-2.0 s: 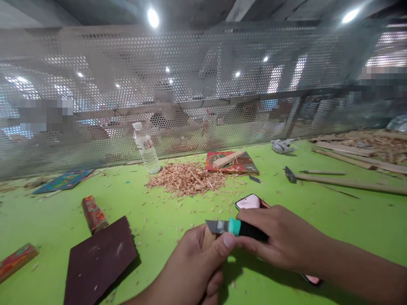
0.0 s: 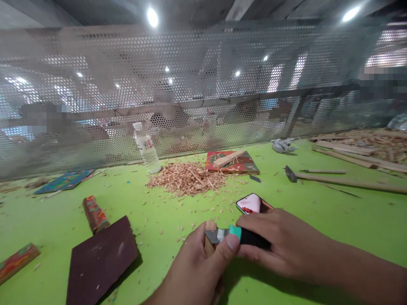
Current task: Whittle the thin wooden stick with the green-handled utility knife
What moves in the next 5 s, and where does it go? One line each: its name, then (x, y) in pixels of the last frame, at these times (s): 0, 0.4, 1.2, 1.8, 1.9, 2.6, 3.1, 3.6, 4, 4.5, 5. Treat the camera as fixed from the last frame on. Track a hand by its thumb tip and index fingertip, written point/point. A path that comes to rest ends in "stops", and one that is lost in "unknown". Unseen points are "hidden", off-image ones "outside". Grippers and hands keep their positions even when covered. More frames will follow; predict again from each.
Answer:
green and black utility knife: (247, 236) (245, 234) (248, 234) (248, 235) (248, 236) (249, 222) (246, 234) (252, 213) (248, 233) (248, 237) (244, 233)
left hand: (240, 233)/(222, 251) (237, 221)/(220, 246) (241, 229)/(228, 249) (241, 231)/(225, 251) (240, 232)/(225, 251) (239, 223)/(219, 248) (243, 226)/(226, 251) (236, 217)/(211, 247) (243, 228)/(228, 251) (243, 231)/(226, 253) (236, 217)/(218, 250)
right hand: (231, 249)/(249, 246) (231, 240)/(242, 237) (234, 251)/(247, 241) (235, 252)/(247, 240) (237, 251)/(244, 238) (237, 235)/(245, 229) (233, 254)/(242, 239) (235, 218)/(247, 220) (237, 252)/(246, 241) (236, 260)/(248, 246) (226, 247)/(237, 239)

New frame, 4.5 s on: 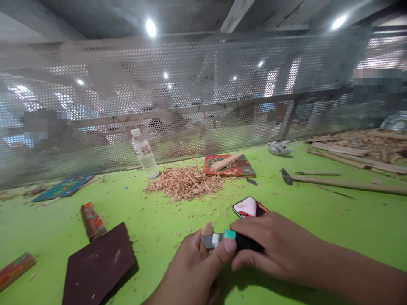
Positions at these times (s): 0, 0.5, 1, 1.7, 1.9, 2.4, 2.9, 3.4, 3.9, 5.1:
thin wooden stick: (204, 248) (201, 242) (201, 241) (205, 238) (208, 239) (207, 249) (208, 251) (209, 252) stops
green and black utility knife: (242, 241) (239, 237) (240, 229) (243, 227) (243, 228) (245, 230) (245, 234) (246, 246) stops
left hand: (236, 235)/(221, 258) (229, 222)/(214, 255) (228, 224)/(216, 252) (229, 230)/(218, 249) (225, 228)/(223, 252) (235, 245)/(225, 251) (243, 246)/(231, 254) (239, 247)/(225, 277) (242, 245)/(226, 272) (246, 245)/(231, 261)
right hand: (230, 264)/(243, 250) (221, 252)/(233, 244) (226, 245)/(238, 237) (226, 233)/(239, 234) (233, 232)/(236, 232) (231, 236)/(240, 238) (231, 240)/(242, 242) (233, 258)/(247, 257) stops

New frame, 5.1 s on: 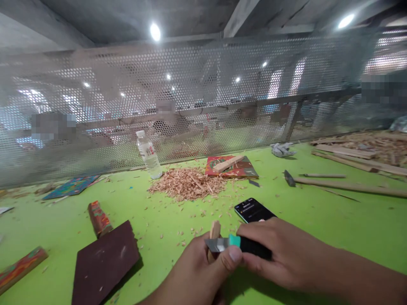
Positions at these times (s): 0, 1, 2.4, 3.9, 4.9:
thin wooden stick: (212, 252) (205, 241) (209, 246) stops
green and black utility knife: (248, 246) (242, 237) (247, 238) stops
left hand: (246, 243)/(232, 259) (227, 219)/(217, 253) (234, 231)/(224, 279) (242, 241)/(231, 266) (236, 239)/(228, 273)
right hand: (232, 255)/(248, 258) (229, 242)/(234, 241) (231, 247)/(239, 243) (231, 252)/(246, 253) (232, 253)/(245, 254)

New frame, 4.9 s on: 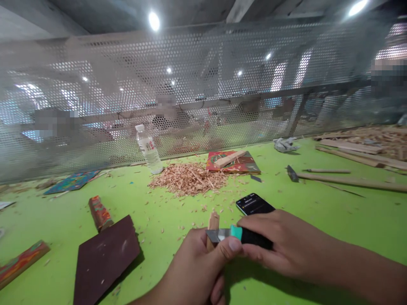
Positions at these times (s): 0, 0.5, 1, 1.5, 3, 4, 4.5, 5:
thin wooden stick: (211, 242) (207, 233) (206, 255) (211, 259) (219, 255) (215, 244) (212, 238) (204, 233)
green and black utility knife: (249, 236) (252, 213) (263, 213) (264, 222) (259, 243) (257, 248) (254, 243) (263, 214)
left hand: (239, 235)/(230, 268) (225, 214)/(225, 259) (211, 220)/(223, 232) (223, 218)/(241, 229) (240, 235)/(238, 262) (246, 233)/(229, 255) (240, 220)/(229, 259) (227, 219)/(223, 263)
right hand: (234, 248)/(247, 249) (234, 220)/(245, 220) (246, 214)/(245, 215) (245, 223)/(238, 222) (240, 253)/(256, 252) (245, 257)/(248, 248) (241, 253)/(250, 246) (247, 212)/(257, 216)

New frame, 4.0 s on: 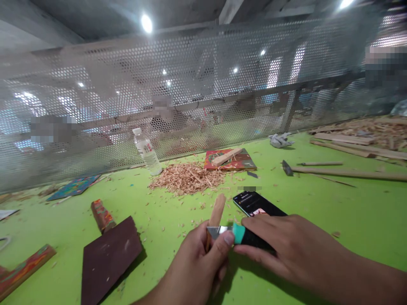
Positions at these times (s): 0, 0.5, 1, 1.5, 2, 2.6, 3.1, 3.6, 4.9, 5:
thin wooden stick: (211, 237) (208, 232) (201, 228) (210, 235) (209, 231) (205, 230) (207, 233) (204, 229) (206, 234) (207, 235)
green and black utility knife: (251, 239) (249, 235) (256, 208) (251, 235) (248, 235) (252, 210) (249, 230) (251, 210) (259, 194) (259, 194)
left hand: (239, 225)/(225, 248) (232, 213)/(225, 250) (222, 214)/(220, 255) (241, 230)/(228, 257) (237, 220)/(225, 251) (227, 217)/(224, 263) (237, 224)/(229, 256) (227, 216)/(222, 258) (233, 222)/(225, 250) (238, 225)/(225, 246)
right hand: (239, 247)/(244, 241) (235, 244)/(245, 238) (240, 206)/(252, 210) (234, 245)/(248, 244) (234, 241)/(240, 240) (235, 214)/(247, 217) (233, 240)/(241, 235) (232, 214)/(242, 217) (241, 191)/(246, 198) (242, 191)/(245, 200)

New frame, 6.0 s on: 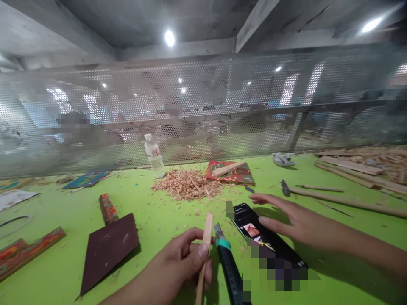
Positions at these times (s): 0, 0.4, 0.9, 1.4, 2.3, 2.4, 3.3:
left hand: (214, 247)/(214, 254) (203, 232)/(204, 244) (205, 237)/(209, 248) (205, 235)/(210, 247) (205, 237)/(211, 248) (205, 236)/(212, 247) (209, 250)/(213, 229)
right hand: (258, 218)/(249, 198) (280, 259)/(253, 206) (270, 246)/(250, 206) (281, 264)/(253, 208) (267, 242)/(248, 207) (266, 244)/(248, 208) (267, 218)/(256, 211)

